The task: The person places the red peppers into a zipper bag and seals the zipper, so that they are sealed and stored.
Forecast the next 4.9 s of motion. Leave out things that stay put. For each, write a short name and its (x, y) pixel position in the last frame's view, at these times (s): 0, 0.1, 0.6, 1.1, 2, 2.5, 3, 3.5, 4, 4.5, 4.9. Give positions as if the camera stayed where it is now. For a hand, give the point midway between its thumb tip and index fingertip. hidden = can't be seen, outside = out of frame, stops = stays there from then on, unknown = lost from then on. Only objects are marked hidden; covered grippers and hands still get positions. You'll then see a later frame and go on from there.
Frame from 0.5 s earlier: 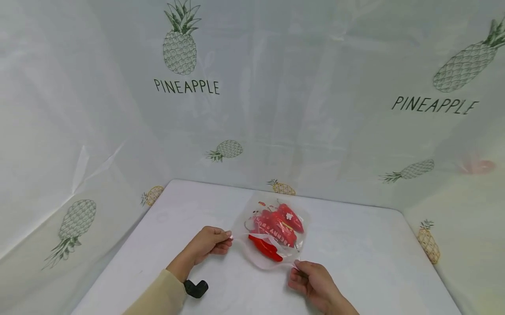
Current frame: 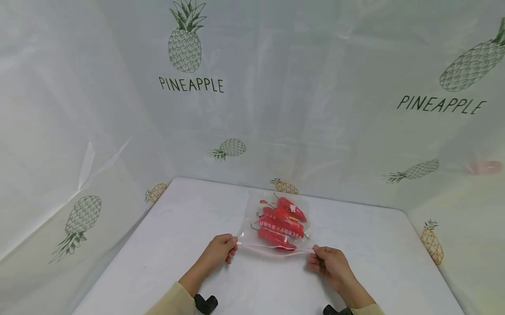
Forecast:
left hand: (238, 249) (238, 249) (246, 258) (250, 262) (251, 260) (251, 263) (251, 263) (248, 260) (245, 256) stops
right hand: (315, 253) (317, 253) (325, 248) (321, 251) (263, 257) (251, 257) (251, 259) (254, 257) (258, 255) stops

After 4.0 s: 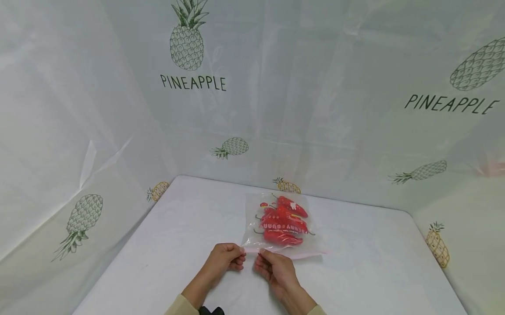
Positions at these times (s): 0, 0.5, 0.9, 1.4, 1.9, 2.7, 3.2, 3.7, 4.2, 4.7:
left hand: (246, 257) (249, 258) (248, 255) (246, 253) (245, 252) (242, 251) (240, 248) (238, 247) stops
right hand: (259, 255) (261, 255) (261, 254) (264, 253) (267, 253) (274, 252) (281, 251) (283, 252) (281, 252) (285, 253)

